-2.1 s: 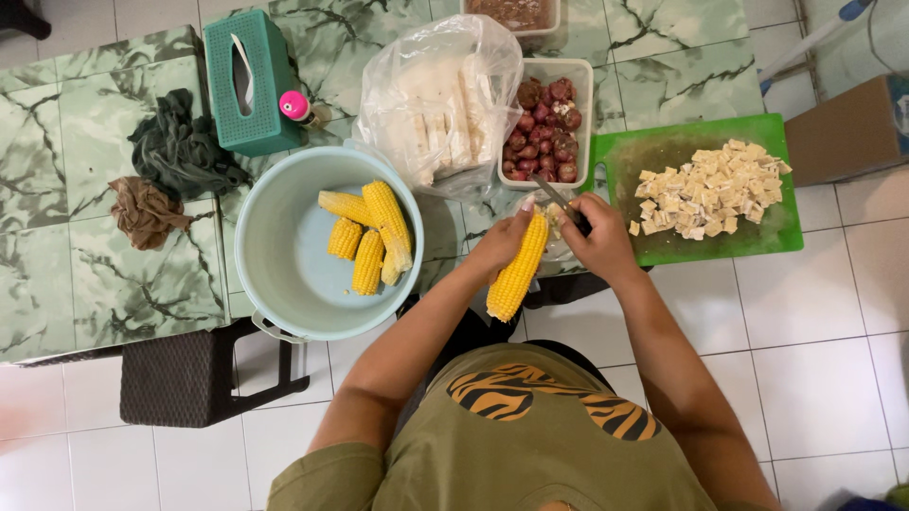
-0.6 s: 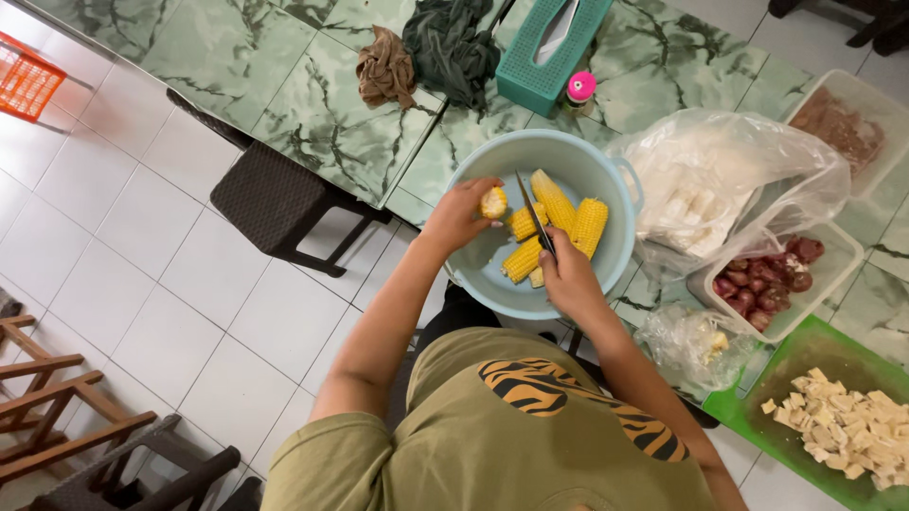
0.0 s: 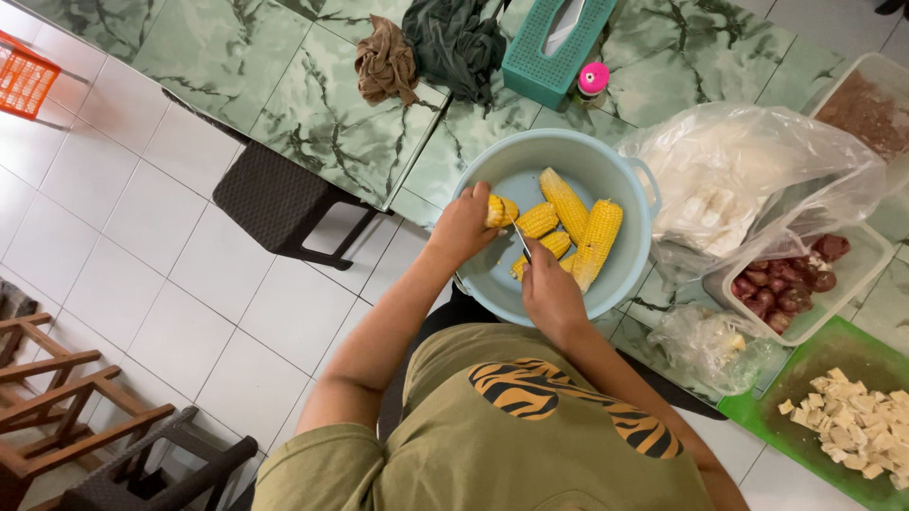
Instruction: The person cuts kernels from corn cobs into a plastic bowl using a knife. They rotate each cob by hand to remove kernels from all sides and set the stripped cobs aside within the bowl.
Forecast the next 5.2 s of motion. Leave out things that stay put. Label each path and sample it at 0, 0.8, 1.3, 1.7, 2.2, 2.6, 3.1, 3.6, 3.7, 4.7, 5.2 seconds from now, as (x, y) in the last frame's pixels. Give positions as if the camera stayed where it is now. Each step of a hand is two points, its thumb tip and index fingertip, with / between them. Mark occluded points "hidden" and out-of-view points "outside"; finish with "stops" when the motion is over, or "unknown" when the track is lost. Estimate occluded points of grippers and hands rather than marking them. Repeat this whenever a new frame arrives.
whole yellow corn cob: (498, 212) (499, 209) (500, 210) (503, 209) (513, 215) (516, 213) (516, 215) (514, 217) (515, 219) (518, 215) (520, 222)
black-handled knife: (521, 241) (518, 233) (514, 217) (509, 212) (513, 212) (511, 198) (523, 223) (521, 220) (523, 227) (517, 213) (523, 224)
left hand: (502, 234)/(485, 194) (494, 232)/(486, 195) (491, 231)/(488, 195) (506, 230)/(497, 188) (512, 230)/(506, 194) (510, 222)/(504, 198) (509, 231)/(503, 198) (511, 236)/(502, 205) stops
right hand: (527, 267)/(528, 241) (521, 259)/(529, 255) (522, 246)/(531, 245) (516, 247)/(525, 245) (527, 259)/(535, 246) (525, 241)/(534, 231) (537, 268)/(546, 257) (533, 260)/(542, 249) (537, 268)/(547, 254) (528, 248)/(535, 236) (530, 259)/(539, 246)

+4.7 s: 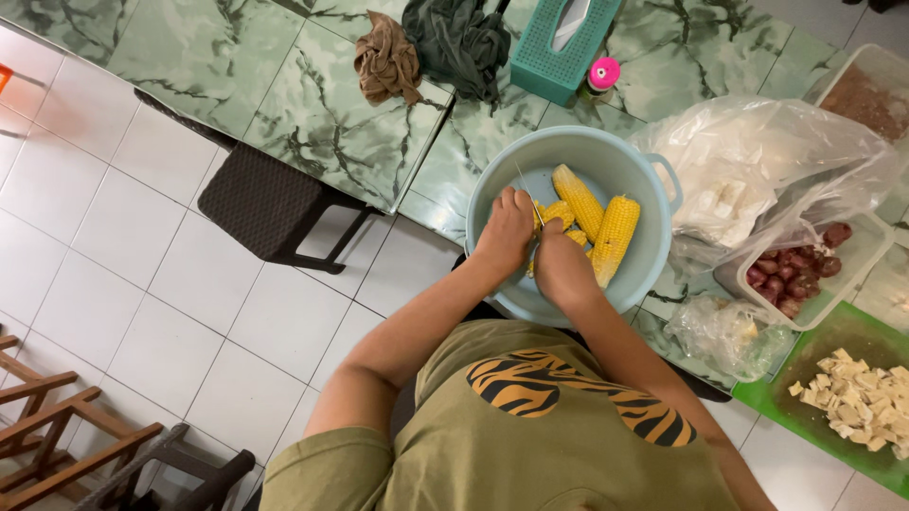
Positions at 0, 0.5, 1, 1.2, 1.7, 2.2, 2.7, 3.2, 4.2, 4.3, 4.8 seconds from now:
whole yellow corn cob: (535, 214) (538, 222) (529, 212) (531, 210) (530, 215) (522, 218) (554, 225) (542, 199) (543, 190) (547, 189) (541, 193)
black-handled knife: (535, 213) (542, 223) (570, 201) (569, 213) (556, 222) (582, 217) (588, 180) (572, 214) (594, 214) (590, 214) (602, 257)
left hand: (519, 229)/(520, 204) (520, 231)/(523, 207) (531, 236)/(518, 193) (529, 232)/(521, 188) (524, 231)/(523, 189) (512, 228)/(514, 185) (526, 229)/(522, 182) (537, 210)/(529, 165) (548, 204)/(549, 161) (554, 205)/(557, 161) (547, 213)/(556, 171)
right hand: (549, 248)/(555, 235) (551, 258)/(559, 245) (575, 239)/(578, 249) (572, 246)/(566, 253) (562, 251)/(561, 246) (592, 251)/(598, 233) (576, 210)/(571, 207) (565, 241)/(564, 235) (585, 242)/(594, 235) (580, 243)/(589, 236) (590, 271)/(602, 280)

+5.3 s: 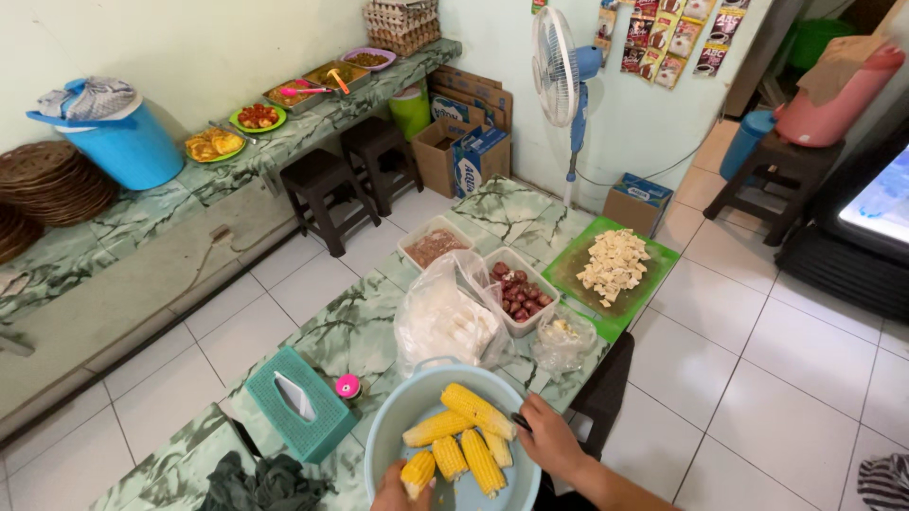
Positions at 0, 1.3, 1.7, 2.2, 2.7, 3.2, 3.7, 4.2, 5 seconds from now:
whole yellow corn cob: (418, 473) (453, 421) hidden hidden hidden hidden hidden hidden hidden
black-handled knife: (511, 417) (571, 349) (810, 238) outside (869, 61) (803, 17) (728, 17) (695, 21) outside
left hand: (434, 477)/(402, 450) (515, 379)/(507, 380) (750, 263)/(744, 264) (855, 197)/(856, 189) (834, 92)/(833, 84) (797, 44)/(792, 41) (742, 31)/(738, 27) (718, 28)/(715, 30) (671, 14)/(665, 16)
right hand: (519, 429)/(522, 418) (554, 361)/(572, 363) (776, 265)/(784, 271) (891, 204)/(884, 200) (855, 87)/(852, 85) (798, 39)/(795, 39) (732, 35)/(728, 36) (699, 36)/(695, 37) outside

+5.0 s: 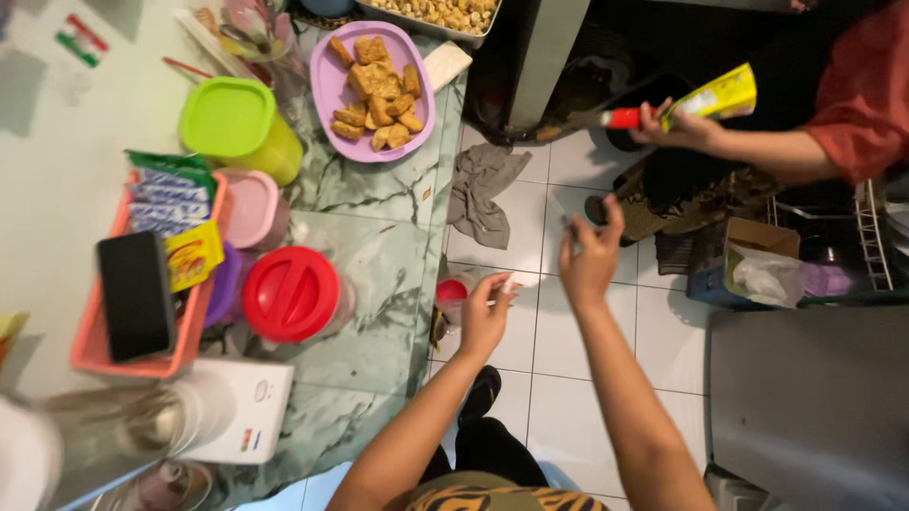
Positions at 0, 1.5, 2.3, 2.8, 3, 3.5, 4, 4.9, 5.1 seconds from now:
black-handled knife: (571, 233) hidden (381, 197) (381, 197) (381, 197) (381, 197) (381, 197) hidden hidden
red utility knife: hidden (398, 211) (379, 177) (380, 194) (384, 191) (391, 180) (346, 272) outside outside
left hand: (510, 288)/(510, 276) (427, 287)/(431, 279) (415, 280)/(418, 273) (411, 283)/(415, 275) (408, 284)/(412, 276) (407, 288)/(411, 281) (361, 361)/(355, 348) outside outside
right hand: (568, 235)/(574, 220) (404, 221)/(401, 217) (387, 205)/(393, 198) (379, 215)/(388, 207) (380, 213)/(391, 205) (393, 199)/(401, 196) (349, 295)/(363, 301) outside outside

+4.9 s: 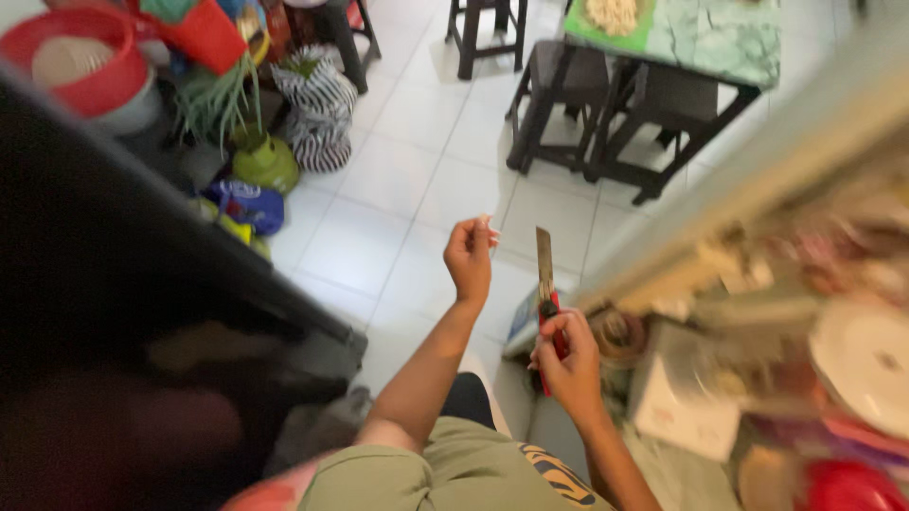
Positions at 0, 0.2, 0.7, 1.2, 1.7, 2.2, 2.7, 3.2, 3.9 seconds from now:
red utility knife: (548, 305) (520, 217) (520, 72) outside outside outside outside outside outside
left hand: (481, 223)/(488, 222) (470, 151)/(469, 164) (463, 73)/(464, 71) outside outside outside outside outside outside
right hand: (542, 335)/(546, 330) (509, 240)/(527, 228) (509, 87)/(527, 70) outside outside outside outside outside outside

